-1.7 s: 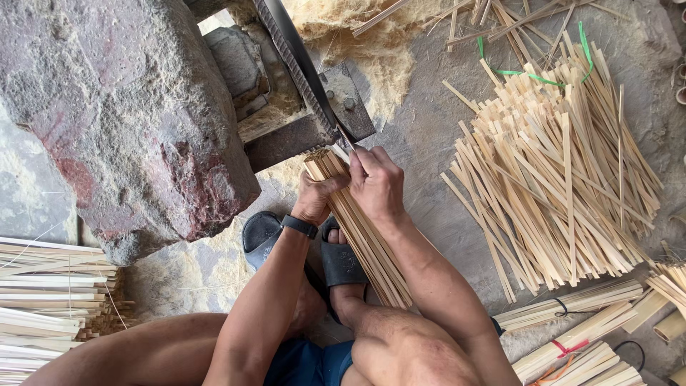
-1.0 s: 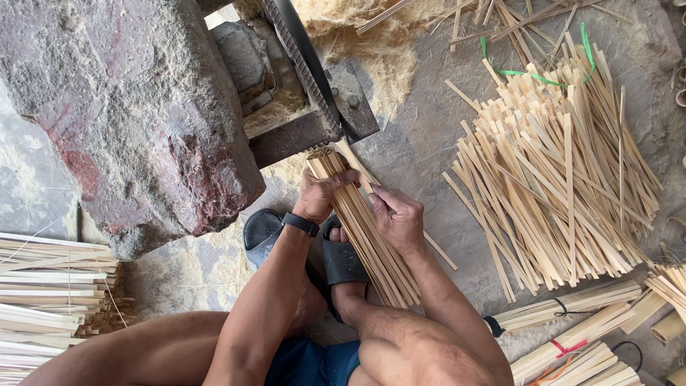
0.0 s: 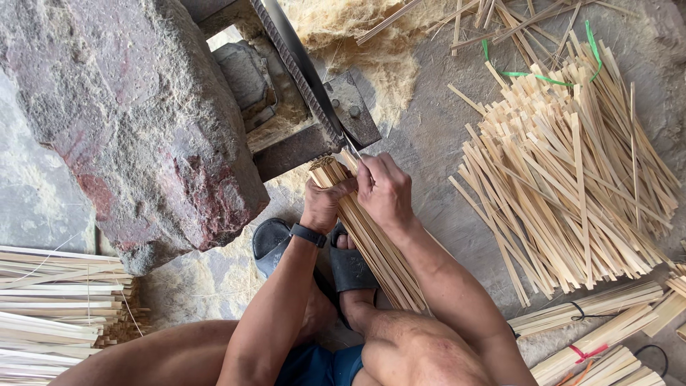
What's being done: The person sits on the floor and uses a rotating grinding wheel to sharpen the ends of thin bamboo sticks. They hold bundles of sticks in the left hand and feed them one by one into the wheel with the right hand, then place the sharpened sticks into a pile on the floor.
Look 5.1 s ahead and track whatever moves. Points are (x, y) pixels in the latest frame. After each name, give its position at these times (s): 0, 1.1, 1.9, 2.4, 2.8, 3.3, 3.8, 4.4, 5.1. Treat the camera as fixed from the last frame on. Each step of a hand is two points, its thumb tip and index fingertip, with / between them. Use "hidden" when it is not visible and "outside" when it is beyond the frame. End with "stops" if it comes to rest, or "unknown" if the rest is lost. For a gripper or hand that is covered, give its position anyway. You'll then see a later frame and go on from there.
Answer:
thin bamboo stick: (361, 163) (377, 205) stops
thin bamboo stick: hidden (365, 169) (466, 100) (446, 56) stops
thin bamboo stick: hidden hidden hidden (373, 169) (360, 160) hidden hidden hidden hidden
right hand: (360, 159)/(362, 159) (382, 188)/(380, 184) (466, 136)/(482, 108) (381, 188)/(381, 179) (359, 160)/(361, 156) (375, 188)/(374, 185) (373, 177)/(372, 175) (377, 185)/(377, 182) (378, 209)/(380, 200)

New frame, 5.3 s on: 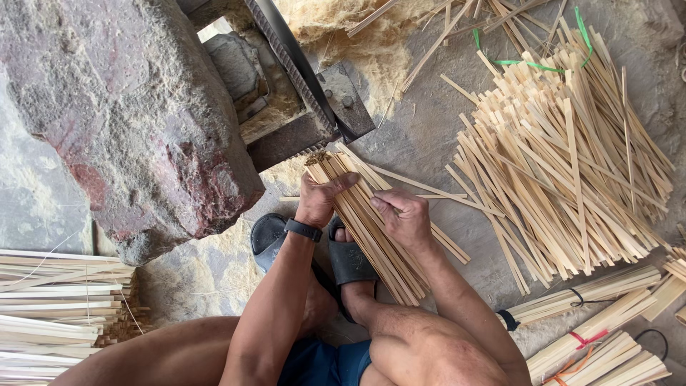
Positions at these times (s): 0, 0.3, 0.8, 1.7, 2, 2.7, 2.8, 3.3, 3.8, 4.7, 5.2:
thin bamboo stick: (371, 194) (366, 161) (362, 155) hidden hidden hidden hidden hidden hidden hidden hidden
thin bamboo stick: hidden hidden hidden hidden hidden (370, 186) (360, 154) hidden hidden hidden hidden
right hand: (374, 198)/(373, 194) (379, 180)/(380, 176) (376, 172)/(377, 164) (375, 171)/(376, 163) (379, 180)/(378, 172) (377, 187)/(375, 183) (375, 176)/(375, 169) (378, 195)/(381, 185) (357, 157)/(355, 152) (376, 179)/(382, 168) (369, 180)/(367, 170)

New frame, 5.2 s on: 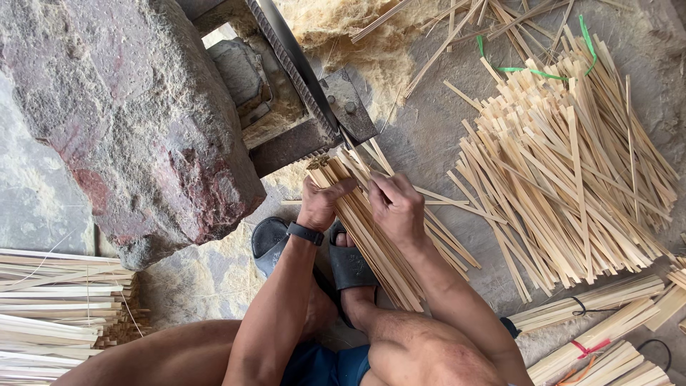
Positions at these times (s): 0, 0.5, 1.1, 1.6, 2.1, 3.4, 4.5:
thin bamboo stick: hidden hidden hidden (379, 182) (360, 158) hidden hidden
right hand: (371, 185)/(369, 175) (381, 187)/(386, 180) (354, 157)/(353, 154) (382, 201)/(382, 189) (376, 177)/(374, 169) (383, 212)/(382, 200) (373, 204)/(373, 198)

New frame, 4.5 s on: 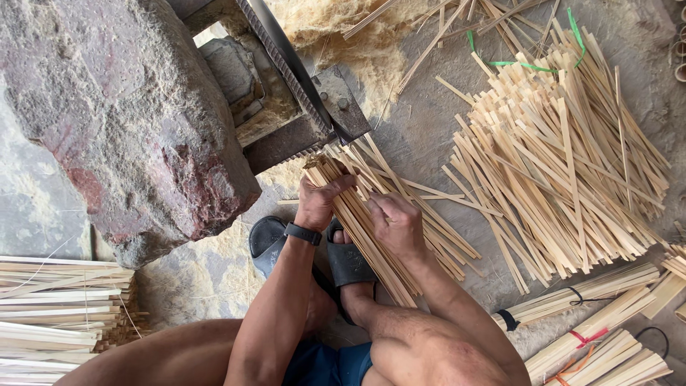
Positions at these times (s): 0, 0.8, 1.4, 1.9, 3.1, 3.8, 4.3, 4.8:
right hand: (369, 201)/(369, 195) (375, 177)/(376, 173) (372, 184)/(376, 174) (366, 170)/(367, 166) (367, 172)/(373, 164) (371, 169)/(370, 168) (376, 194)/(385, 188) (389, 189)/(388, 178)

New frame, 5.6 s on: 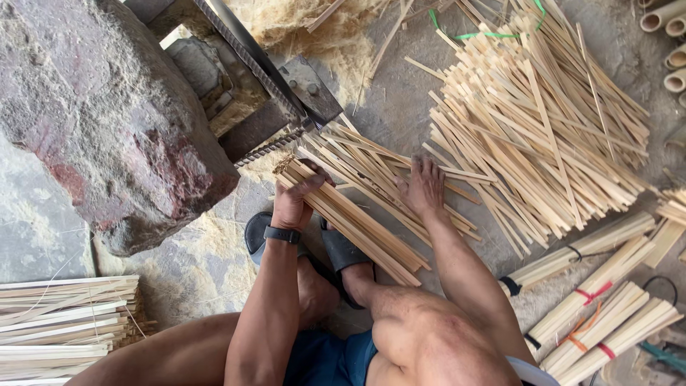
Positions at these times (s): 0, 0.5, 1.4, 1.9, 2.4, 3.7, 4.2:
bundle of bamboo sticks: (352, 221) (368, 222) (362, 222) (352, 220) (350, 216) (355, 213) (349, 217)
small pile of sharpened bamboo sticks: (388, 180) (400, 235) (364, 177) stops
thin bamboo stick: hidden hidden (362, 186) (342, 150) hidden hidden hidden
thin bamboo stick: hidden hidden hidden hidden hidden (353, 162) (335, 141)
left hand: (320, 178)/(315, 165) (354, 170)/(347, 152) (344, 161)/(339, 155) (331, 168)/(329, 155) (333, 161)/(329, 151) (338, 163)/(337, 156) (332, 166)/(331, 156)
right hand: (387, 174)/(407, 142) (409, 209)/(417, 192) (358, 191)/(358, 186) (355, 166)/(361, 167) (350, 163)/(355, 159) (363, 179)/(361, 180) (338, 148)/(338, 141)

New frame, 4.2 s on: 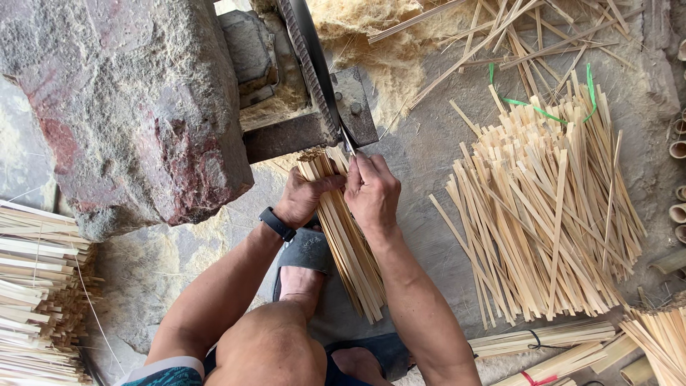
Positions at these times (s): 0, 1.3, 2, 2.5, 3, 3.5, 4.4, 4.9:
right hand: (355, 164)/(357, 157) (367, 189)/(366, 183) (365, 196)/(365, 189) (368, 192)/(373, 183) (354, 167)/(357, 157) (362, 197)/(363, 186) (358, 168)/(355, 170) (364, 202)/(363, 196)

